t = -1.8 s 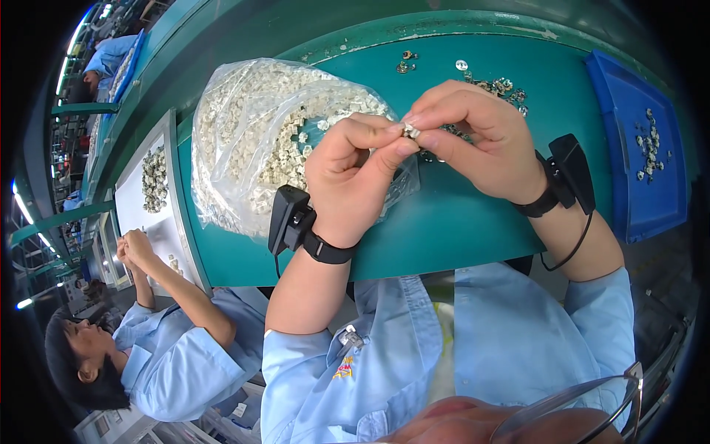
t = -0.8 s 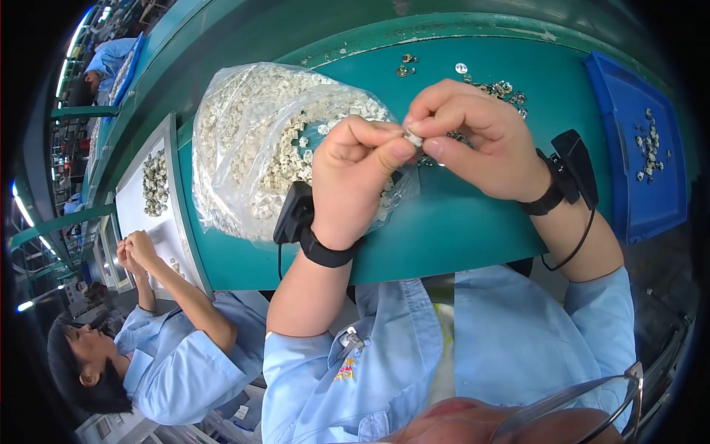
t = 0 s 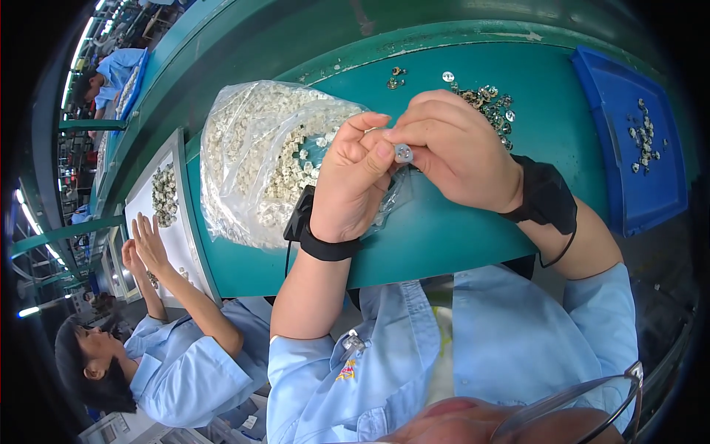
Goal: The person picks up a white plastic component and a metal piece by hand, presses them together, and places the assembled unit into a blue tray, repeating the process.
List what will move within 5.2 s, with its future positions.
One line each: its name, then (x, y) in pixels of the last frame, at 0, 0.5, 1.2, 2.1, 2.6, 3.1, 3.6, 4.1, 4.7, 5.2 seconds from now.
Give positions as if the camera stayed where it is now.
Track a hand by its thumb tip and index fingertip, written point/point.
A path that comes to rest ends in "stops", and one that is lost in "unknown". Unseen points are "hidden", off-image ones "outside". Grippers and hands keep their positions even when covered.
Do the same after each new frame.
white plastic component: (407, 129) (414, 114) hidden hidden hidden hidden hidden hidden hidden hidden
round metal piece: (403, 154) (415, 119) hidden hidden hidden hidden hidden hidden hidden hidden
white plastic component: hidden hidden hidden (359, 145) hidden hidden hidden hidden hidden (412, 123)
round metal piece: hidden hidden hidden (440, 109) (405, 128) (399, 129) (399, 127) (391, 156) (393, 157) (396, 136)
left hand: (385, 142)/(384, 115) (361, 133)/(363, 114) (343, 142)/(345, 124) (352, 127)/(352, 102) (407, 147)/(395, 115) (389, 138)/(396, 120) (387, 137)/(399, 111) (372, 148)/(383, 131) (369, 146)/(389, 131) (387, 142)/(391, 122)
right hand: (410, 155)/(394, 137) (426, 123)/(424, 104) (539, 20)/(522, 16) (434, 93)/(428, 91) (422, 121)/(417, 116) (417, 134)/(418, 132) (421, 131)/(420, 129) (413, 163)/(404, 146) (411, 143)/(403, 133) (422, 132)/(402, 114)

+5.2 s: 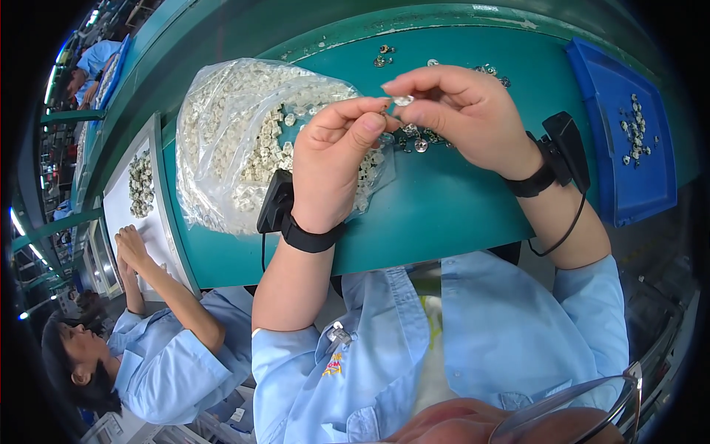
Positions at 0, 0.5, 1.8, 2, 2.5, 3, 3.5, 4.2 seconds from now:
white plastic component: (403, 100) (404, 99) (404, 107) (399, 112) (407, 106) (409, 95) (398, 112) (398, 116)
right hand: (413, 110)/(392, 90) (417, 106)/(396, 87) (418, 113)/(399, 95) (414, 118)/(397, 103) (419, 106)/(400, 91) (420, 106)/(399, 86) (411, 125)/(398, 104) (412, 129)/(411, 115)

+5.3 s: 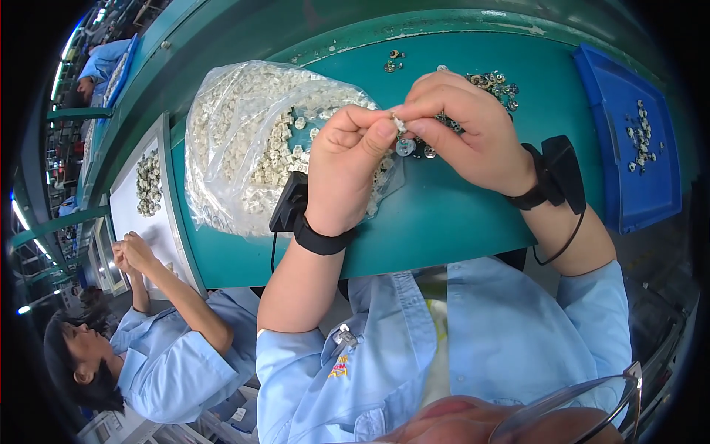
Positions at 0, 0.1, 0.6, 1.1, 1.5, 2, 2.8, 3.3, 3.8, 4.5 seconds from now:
white plastic component: (399, 124) (401, 125) (402, 132) (403, 139) outside hidden hidden hidden hidden hidden
round metal piece: (404, 144) (405, 143) (405, 143) (404, 143) outside hidden hidden hidden hidden hidden
white plastic component: hidden hidden hidden hidden hidden hidden hidden (363, 141) (341, 135) hidden
round metal piece: hidden hidden hidden hidden hidden hidden hidden (408, 105) (383, 117) (428, 168)
left hand: (387, 129)/(388, 122) (383, 122)/(388, 120) (386, 124)/(388, 106) (395, 129)/(393, 93) (317, 124)/(309, 112) (331, 124)/(328, 108) (368, 116)/(379, 100) (406, 136)/(402, 106) (391, 128)/(381, 106) (431, 182)/(434, 156)
right hand: (418, 132)/(406, 118) (416, 133)/(405, 116) (408, 152)/(405, 122) (409, 157)/(406, 129) (544, 16)/(528, 12) (621, 45)/(599, 26) (412, 127)/(410, 115) (417, 106)/(420, 112) (414, 136)/(416, 134) (412, 141)/(399, 122)

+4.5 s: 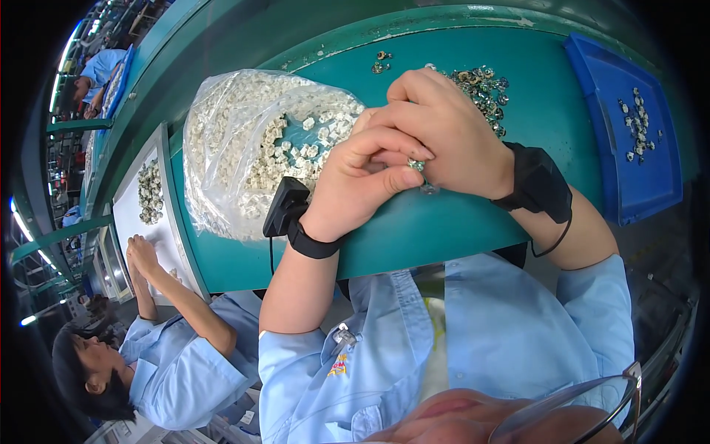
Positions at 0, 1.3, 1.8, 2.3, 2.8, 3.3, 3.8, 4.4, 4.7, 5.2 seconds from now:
white plastic component: hidden (405, 103) (400, 103) (396, 107) (402, 100) (394, 111) (391, 115) (385, 127) (386, 119) (382, 120)
round metal piece: (417, 166) (375, 119) (379, 119) (379, 122) (379, 119) (383, 119) (385, 122) (379, 125) (379, 114) (385, 146)
left hand: (420, 181)/(422, 155) (378, 131)/(370, 108) (386, 134)/(375, 109) (384, 138)/(375, 113) (383, 134)/(372, 109) (388, 136)/(374, 113) (391, 136)/(378, 123) (387, 139)/(376, 129) (377, 127)/(377, 119) (367, 121)/(381, 120)
right hand: (400, 140)/(385, 123) (415, 107)/(395, 89) (410, 113)/(390, 92) (412, 115)/(387, 93) (412, 111)/(388, 94) (412, 117)/(393, 100) (403, 123)/(393, 107) (401, 133)/(390, 122) (403, 128)/(391, 115) (399, 131)/(387, 110)

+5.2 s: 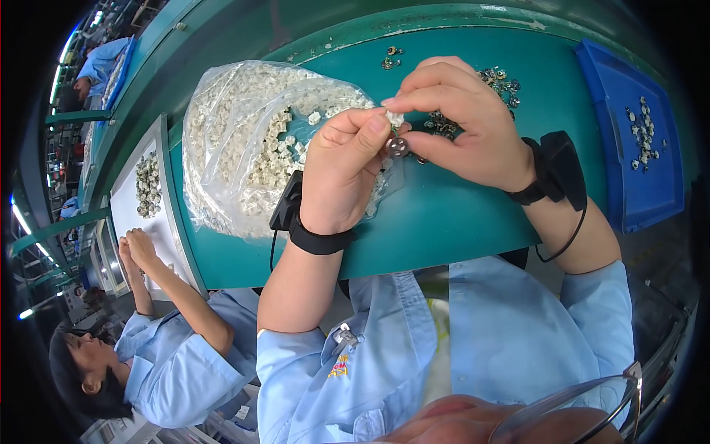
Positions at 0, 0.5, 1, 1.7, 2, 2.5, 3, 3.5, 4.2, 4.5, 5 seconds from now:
white plastic component: (394, 119) (408, 135) (608, 28) hidden hidden hidden hidden hidden hidden hidden hidden
round metal piece: (396, 145) (410, 156) (601, 22) hidden hidden hidden hidden hidden hidden hidden hidden
round metal piece: hidden hidden hidden hidden hidden (422, 87) (414, 100) (408, 114) (374, 106) (384, 109) hidden
left hand: (379, 119)/(393, 118) (388, 123)/(407, 128) (331, 124)/(319, 108) (357, 122)/(352, 111) (364, 113)/(360, 99) (382, 117)/(382, 96) (403, 125)/(401, 106) (410, 130)/(397, 106) (367, 113)/(389, 101) (379, 111)/(396, 104) (405, 128)/(403, 108)
right hand: (411, 131)/(400, 109) (420, 142)/(409, 121) (612, 36)/(593, 22) (409, 78)/(392, 45) (422, 87)/(405, 69) (434, 81)/(410, 67) (426, 93)/(403, 77) (418, 105)/(398, 80) (440, 73)/(421, 55) (439, 66)/(422, 49) (432, 89)/(424, 73)

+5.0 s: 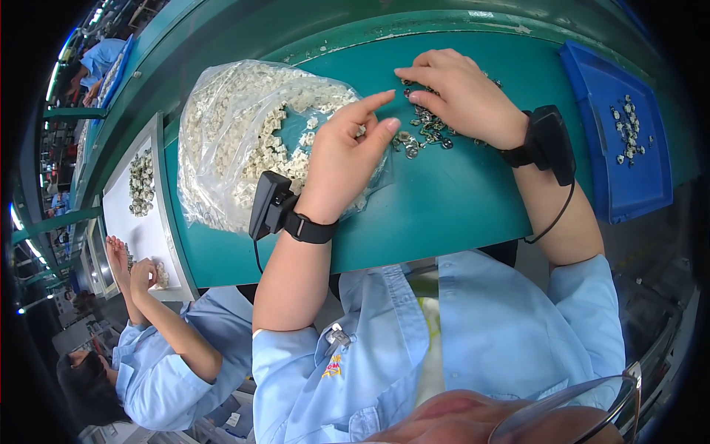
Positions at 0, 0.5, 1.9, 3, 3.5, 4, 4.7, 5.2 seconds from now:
white plastic component: (361, 131) (351, 129) (377, 113) (398, 105) (401, 100) (401, 102) (388, 118) hidden
round metal piece: hidden (398, 100) hidden (360, 104) (379, 113) (380, 115) (383, 120) hidden
left hand: (394, 125)/(392, 107) (394, 121)/(387, 103) (389, 129)/(378, 101) (354, 110)/(359, 88) (375, 124)/(371, 100) (381, 129)/(370, 108) (386, 137)/(376, 125) (384, 133)/(375, 123)
right hand: (420, 89)/(412, 74) (406, 102)/(404, 94) (406, 108)/(392, 82) (398, 121)/(389, 96) (408, 106)/(391, 84) (407, 114)/(398, 90) (403, 129)/(396, 115) (406, 123)/(390, 121)

